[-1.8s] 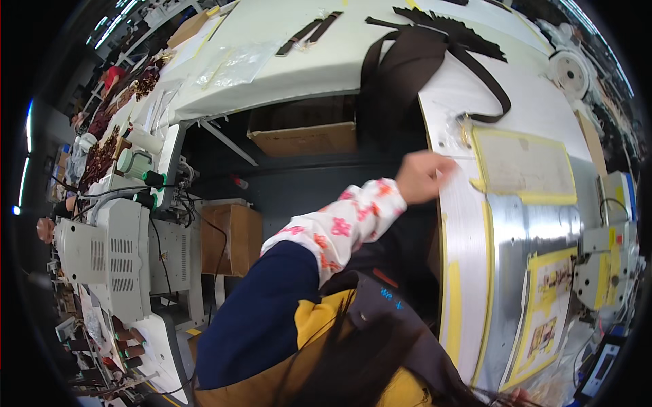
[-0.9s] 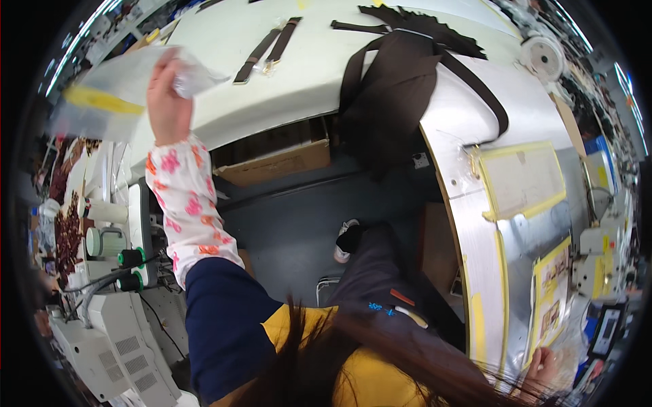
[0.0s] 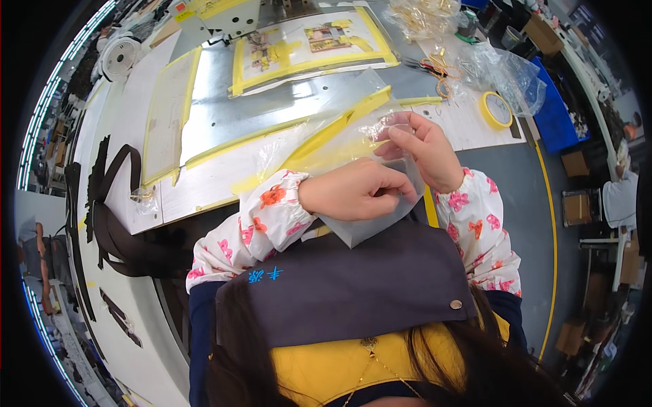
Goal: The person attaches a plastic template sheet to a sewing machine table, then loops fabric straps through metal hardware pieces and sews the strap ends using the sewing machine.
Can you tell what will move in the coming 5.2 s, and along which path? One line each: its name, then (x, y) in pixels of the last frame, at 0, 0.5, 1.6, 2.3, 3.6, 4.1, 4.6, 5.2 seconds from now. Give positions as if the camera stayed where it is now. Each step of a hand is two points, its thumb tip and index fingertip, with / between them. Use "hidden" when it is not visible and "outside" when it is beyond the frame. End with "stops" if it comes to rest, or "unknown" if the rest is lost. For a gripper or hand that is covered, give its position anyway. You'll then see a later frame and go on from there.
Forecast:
clear plastic sheet with yellow tape: (341, 153) (371, 125) (344, 93) (349, 85) (336, 90) (340, 87) (348, 70) (335, 42)
left hand: (391, 205)/(405, 202) (294, 128)/(287, 100) (281, 107)/(283, 104) (288, 95)/(291, 91) (312, 107)/(318, 100) (285, 125)/(292, 116) (284, 105)/(292, 101) (294, 70)/(285, 63)
right hand: (394, 128)/(383, 123) (446, 91)/(437, 89) (414, 61)/(410, 55) (416, 42)/(412, 39) (417, 105)/(410, 118) (409, 92)/(407, 83) (414, 69)/(410, 60) (380, 30)/(375, 26)

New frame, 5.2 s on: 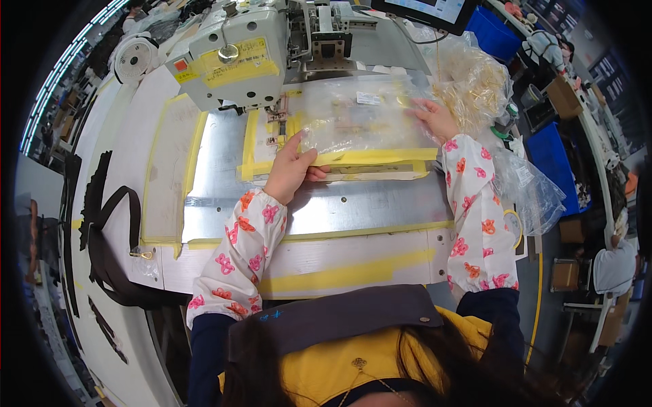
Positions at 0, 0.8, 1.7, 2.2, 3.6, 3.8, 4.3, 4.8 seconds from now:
clear plastic sheet with yellow tape: (365, 120) (369, 117) (359, 123) (370, 123) (354, 115) (347, 119) stops
left hand: (314, 151)/(306, 133) (321, 144)/(320, 132) (324, 143)/(320, 134) (351, 172)/(354, 148) (279, 183)/(277, 167) (277, 179)/(275, 170) (282, 135)/(287, 137) (138, 235)/(131, 232)
right hand: (414, 106)/(410, 98) (415, 105)/(415, 97) (394, 160)/(396, 141) (362, 182)/(366, 155) (326, 126)/(322, 117) (303, 112)/(300, 106) (289, 156)/(292, 155) (327, 194)/(329, 191)

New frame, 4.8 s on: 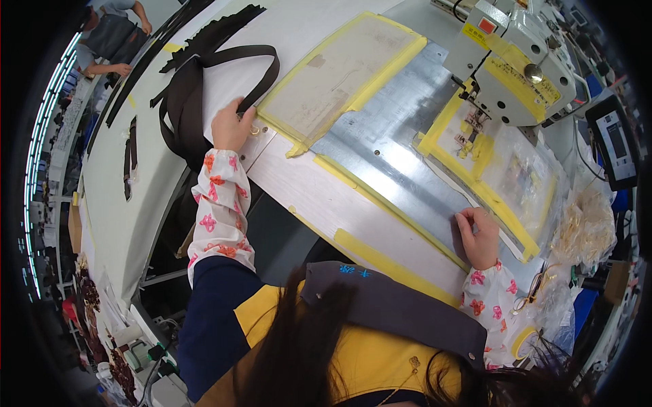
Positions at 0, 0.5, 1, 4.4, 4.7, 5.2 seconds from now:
tied bundle of dark brown straps: (186, 112) (186, 112) (186, 112) (383, 192) (390, 194) (381, 191)
dark brown strap: (260, 51) (216, 120) (172, 111) hidden hidden hidden
left hand: (251, 103)/(244, 94) (231, 192)/(224, 195) (166, 121)/(169, 122) (264, 90)/(279, 82) (249, 92)/(259, 84) (254, 93)/(269, 95)
right hand: (459, 218)/(462, 217) (458, 206)/(460, 206) (297, 170)/(295, 146) (487, 372)/(477, 373) (372, 338)/(370, 336) (454, 331)/(446, 325)

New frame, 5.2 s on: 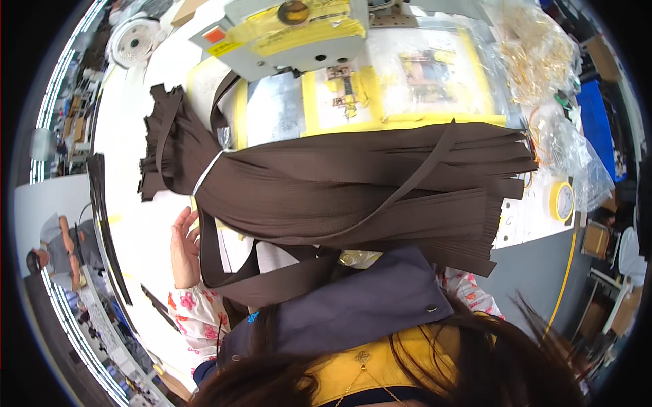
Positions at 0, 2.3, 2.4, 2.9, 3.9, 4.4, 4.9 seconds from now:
tied bundle of dark brown straps: (326, 188) (281, 164) (286, 159) (268, 228) (298, 148) (316, 162) (318, 204)
left hand: (174, 224)/(186, 207) (194, 174)/(217, 157) (196, 168)/(220, 151) (161, 266)/(165, 249) (267, 214)/(263, 192) (318, 218)/(274, 175) (298, 272)/(322, 206)
right hand: (496, 234)/(488, 231) (366, 208)/(338, 145) (371, 208)/(349, 142) (379, 247)/(347, 200) (396, 120)/(393, 106) (370, 164)/(360, 129) (350, 162)/(334, 168)

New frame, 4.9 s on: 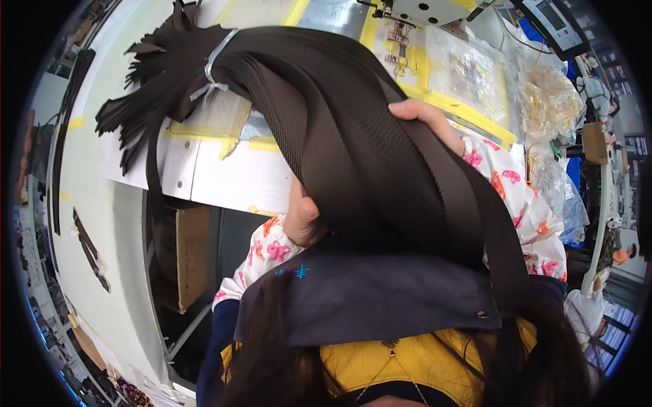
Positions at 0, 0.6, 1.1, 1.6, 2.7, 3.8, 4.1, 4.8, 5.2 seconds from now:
tied bundle of dark brown straps: (341, 132) (343, 106) (352, 167) (369, 168) stops
dark brown strap: hidden hidden hidden hidden hidden (180, 38) (203, 24) stops
dark brown strap: hidden hidden hidden hidden hidden hidden (391, 111) (346, 68) (323, 34)
left hand: (299, 202)/(331, 148) (394, 193)/(411, 174) (237, 97)/(233, 98) (389, 76)/(382, 64) (348, 98)/(333, 103) (151, 46)/(138, 42) (299, 90)/(283, 93) (255, 37)/(244, 36) (380, 102)/(367, 97)
right hand: (394, 97)/(370, 102) (472, 125)/(467, 96) (466, 173)/(462, 153) (444, 160)/(450, 147) (482, 153)/(484, 143) (430, 128)/(432, 104) (468, 150)/(472, 147) (427, 116)/(429, 111) (488, 131)/(493, 126)

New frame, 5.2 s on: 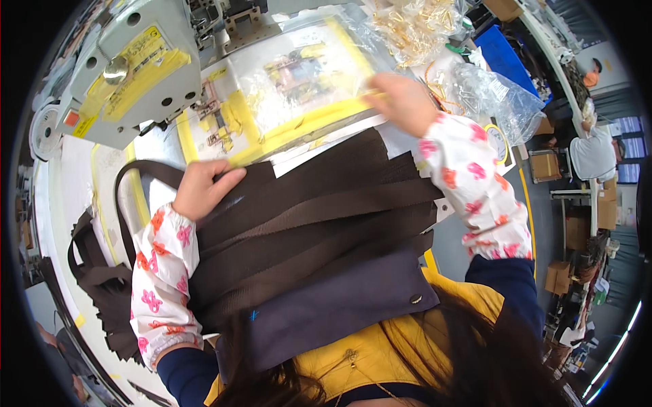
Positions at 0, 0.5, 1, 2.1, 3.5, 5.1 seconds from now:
dark brown strap: (153, 168) (148, 169) (138, 174) (130, 167) (149, 171) (152, 152)
thread snips with orange cord: (436, 97) (443, 121) (446, 162) hidden hidden hidden
gold metal strap hardware: hidden hidden (447, 86) (255, 121) (258, 173) (270, 128)
left hand: (240, 175)/(229, 176) (242, 177)/(232, 183) (235, 163)/(231, 169) (220, 144)/(214, 153) (219, 148)/(221, 145) (221, 139)/(218, 129)
right hand: (369, 102)/(373, 90) (445, 121)/(443, 111) (454, 82)/(452, 76) (251, 100)/(255, 98) (232, 145)/(242, 159) (236, 114)/(236, 129)

